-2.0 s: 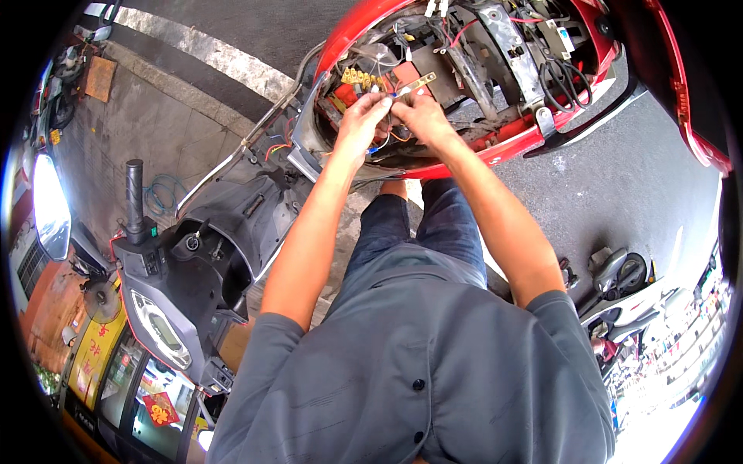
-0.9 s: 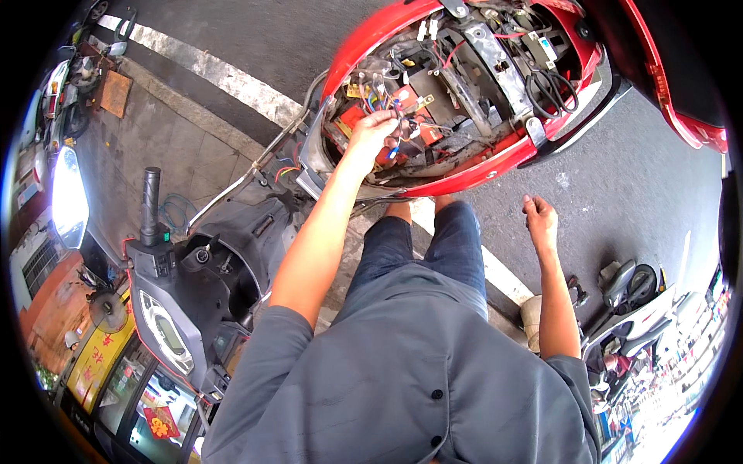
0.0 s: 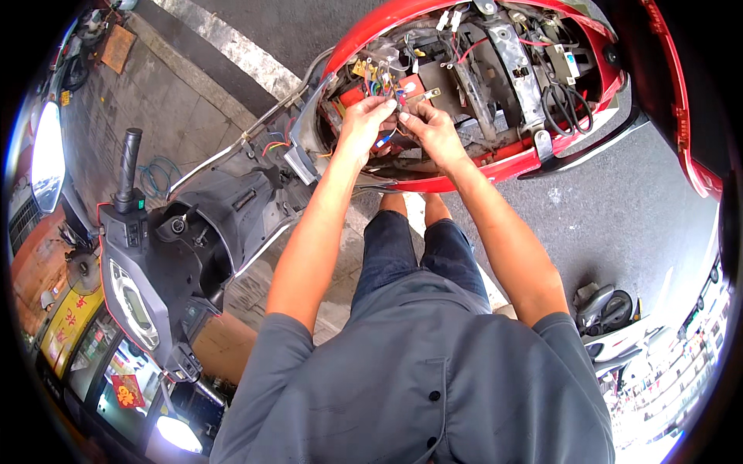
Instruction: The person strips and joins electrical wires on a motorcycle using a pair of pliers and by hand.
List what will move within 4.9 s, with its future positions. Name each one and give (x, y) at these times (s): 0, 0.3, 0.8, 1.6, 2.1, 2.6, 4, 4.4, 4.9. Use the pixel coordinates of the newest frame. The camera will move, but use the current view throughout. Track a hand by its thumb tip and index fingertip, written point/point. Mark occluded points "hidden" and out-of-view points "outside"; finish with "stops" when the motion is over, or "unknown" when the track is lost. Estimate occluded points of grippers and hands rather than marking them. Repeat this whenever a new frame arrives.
black-handled scissors: (564, 104) (564, 104) (559, 100) (425, 151) (442, 142) (444, 141) (446, 146) (435, 142) (433, 142)
bundle of multicolored wires with connectors: (392, 107) (399, 106) (396, 134) (393, 114) (401, 108) (396, 104) (398, 110) (402, 109) (405, 109)
left hand: (391, 102)/(395, 100) (398, 111)/(402, 106) (388, 134)/(393, 136) (392, 122)/(402, 112) (405, 115)/(411, 108) (410, 111)/(413, 107) (409, 121)/(412, 117) (410, 116)/(414, 114) (414, 116)/(417, 112)
right hand: (403, 117)/(399, 115) (435, 99)/(435, 94) (554, 107)/(562, 81) (424, 175)/(442, 133) (444, 163)/(452, 123) (449, 160)/(449, 128) (436, 162)/(456, 131) (423, 162)/(446, 132) (424, 156)/(443, 129)

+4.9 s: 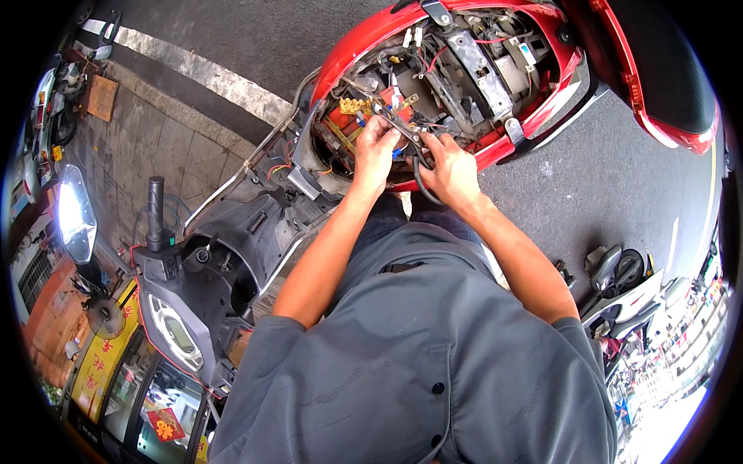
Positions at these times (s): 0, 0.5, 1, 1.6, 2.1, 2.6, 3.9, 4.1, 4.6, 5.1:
black-handled scissors: (418, 147) (423, 147) (415, 150) (432, 146) (443, 139) (429, 152) (427, 147) (433, 149) (435, 144) (423, 144)
bundle of multicolored wires with connectors: (389, 123) (384, 125) (386, 127) (389, 132) (396, 135) (397, 135) (391, 139) (391, 140) (389, 141) (385, 145)
left hand: (397, 128)/(400, 124) (393, 130)/(396, 131) (394, 131)/(399, 129) (395, 133)/(395, 135) (395, 138)/(395, 140) (401, 137)/(407, 133) (398, 141)/(401, 141) (396, 143)/(399, 142) (392, 146)/(396, 145) (390, 149)/(393, 146)
right hand: (412, 161)/(424, 135) (422, 160)/(425, 135) (408, 162)/(420, 136) (419, 156)/(419, 142) (429, 152)/(428, 148) (424, 166)/(437, 133) (427, 158)/(427, 135) (425, 161)/(426, 139) (422, 155)/(425, 144) (433, 153)/(422, 130)

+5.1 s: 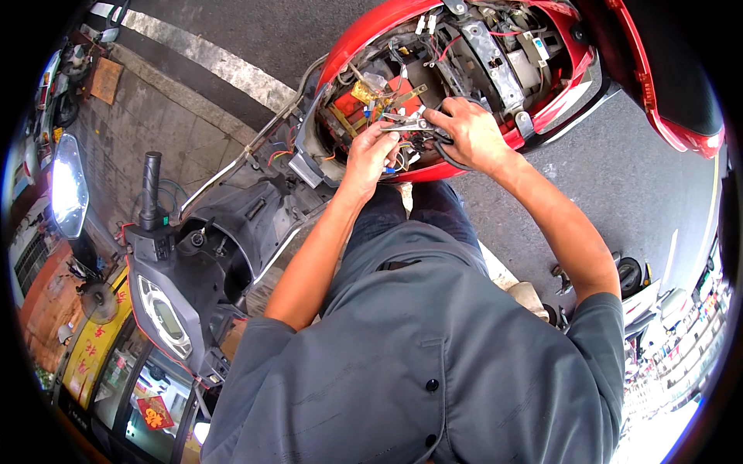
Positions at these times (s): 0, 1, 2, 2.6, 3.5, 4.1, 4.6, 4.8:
black-handled scissors: (432, 131) (422, 143) (412, 118) (410, 118) (396, 133) (382, 125) (404, 133) (417, 129)
bundle of multicolored wires with connectors: (392, 130) (384, 135) (388, 129) (389, 128) (378, 136) (375, 118) (387, 117) (391, 120)
left hand: (398, 134)/(401, 132) (382, 139)/(386, 137) (388, 141)/(390, 142) (389, 136)/(393, 142) (378, 149)/(378, 139) (373, 124)/(376, 119) (379, 116)/(384, 114) (381, 120)/(385, 117)
right hand: (441, 141)/(432, 117) (405, 149)/(412, 131) (394, 130)/(398, 120) (394, 129)/(396, 118) (386, 150)/(381, 126) (380, 137)/(383, 116) (394, 137)/(398, 114) (399, 139)/(405, 115)

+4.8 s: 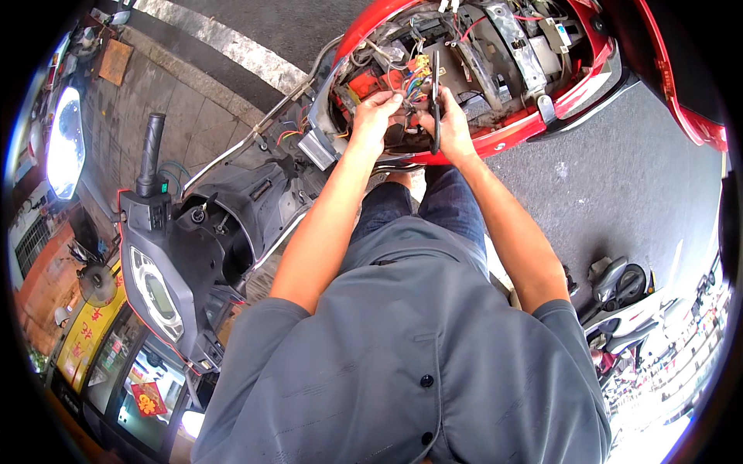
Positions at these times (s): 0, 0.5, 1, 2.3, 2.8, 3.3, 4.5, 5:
black-handled scissors: (437, 107) (410, 100) (395, 118) (481, 185) (480, 99) (406, 77) (389, 66) (399, 62)
bundle of multicolored wires with connectors: (410, 96) (406, 92) (401, 97) (402, 84) (404, 89) (407, 100) (412, 97) (411, 93)
left hand: (399, 96)/(403, 94) (400, 94)/(403, 92) (390, 101)/(395, 102) (365, 93)/(371, 93) (382, 101)/(375, 88) (392, 98)/(368, 63) (399, 96)/(388, 85) (395, 88)/(390, 80)
right hand: (418, 115)/(424, 93) (407, 110)/(406, 84) (403, 127)/(396, 105) (473, 192)/(475, 166) (473, 114)/(458, 86) (407, 100)/(383, 76) (403, 82)/(371, 70) (408, 84)/(378, 65)

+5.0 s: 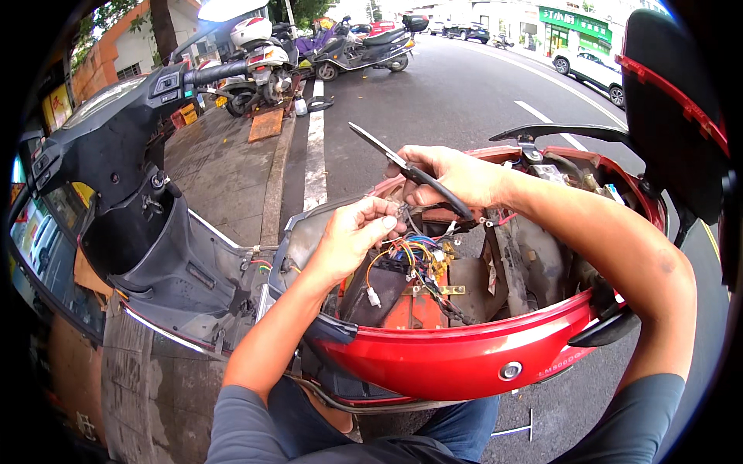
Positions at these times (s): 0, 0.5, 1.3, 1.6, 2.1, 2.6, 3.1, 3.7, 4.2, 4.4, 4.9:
black-handled scissors: (416, 174) (405, 178) (445, 190) (447, 195) (459, 206) (451, 202) (447, 201) (459, 213) (459, 200) (465, 191) (707, 219)
bundle of multicolored wires with connectors: (409, 241) (408, 245) (393, 249) (395, 248) (398, 243) (400, 242) (404, 238) (403, 239) (405, 242) (402, 244) (396, 236)
left hand: (393, 218)/(395, 215) (392, 216)/(395, 212) (371, 197)/(382, 194) (373, 199)/(385, 188) (382, 198)/(388, 196) (381, 194)/(387, 187) (388, 188)/(390, 180) (390, 194)/(390, 187) (385, 199)/(390, 191) (383, 202)/(389, 195) (378, 180)/(381, 186)
right hand: (411, 205)/(393, 178) (405, 201)/(393, 174) (452, 212)/(433, 168) (452, 216)/(438, 173) (446, 222)/(446, 200) (453, 216)/(447, 186) (452, 222)/(453, 189) (453, 225)/(457, 207) (448, 228)/(459, 226) (455, 224)/(461, 223) (675, 289)/(678, 221)

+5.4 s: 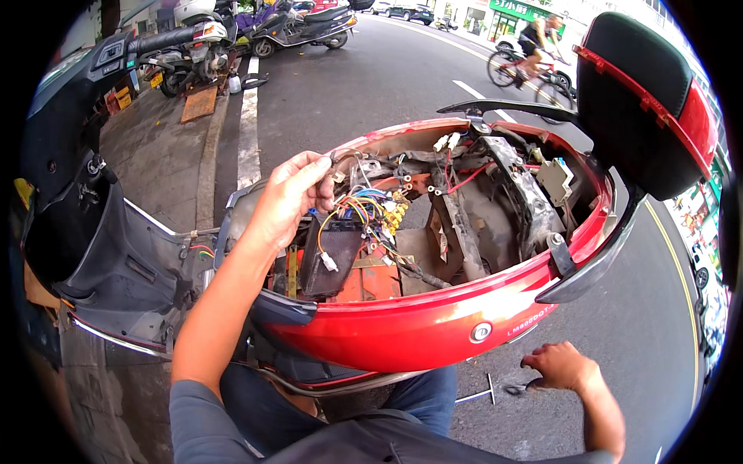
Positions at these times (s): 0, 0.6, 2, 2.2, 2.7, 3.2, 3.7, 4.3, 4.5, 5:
black-handled scissors: (514, 390) (469, 413) stops
left hand: (328, 162)/(331, 168) (330, 167)/(333, 169) (349, 174)/(344, 170) (346, 184)/(341, 182) (351, 184)/(351, 185) (349, 190)/(346, 183) (344, 184)/(341, 173) (346, 183)/(347, 171) (352, 173)/(348, 178) (346, 178)/(343, 174)
right hand: (526, 392)/(530, 369) (330, 172)/(344, 163) (361, 168)/(369, 167) (368, 182)/(373, 169) (376, 186)/(381, 172) (370, 176)/(360, 165) (366, 179)/(358, 171) (368, 177)/(369, 174) (370, 172)/(366, 159) (371, 168)/(360, 161)

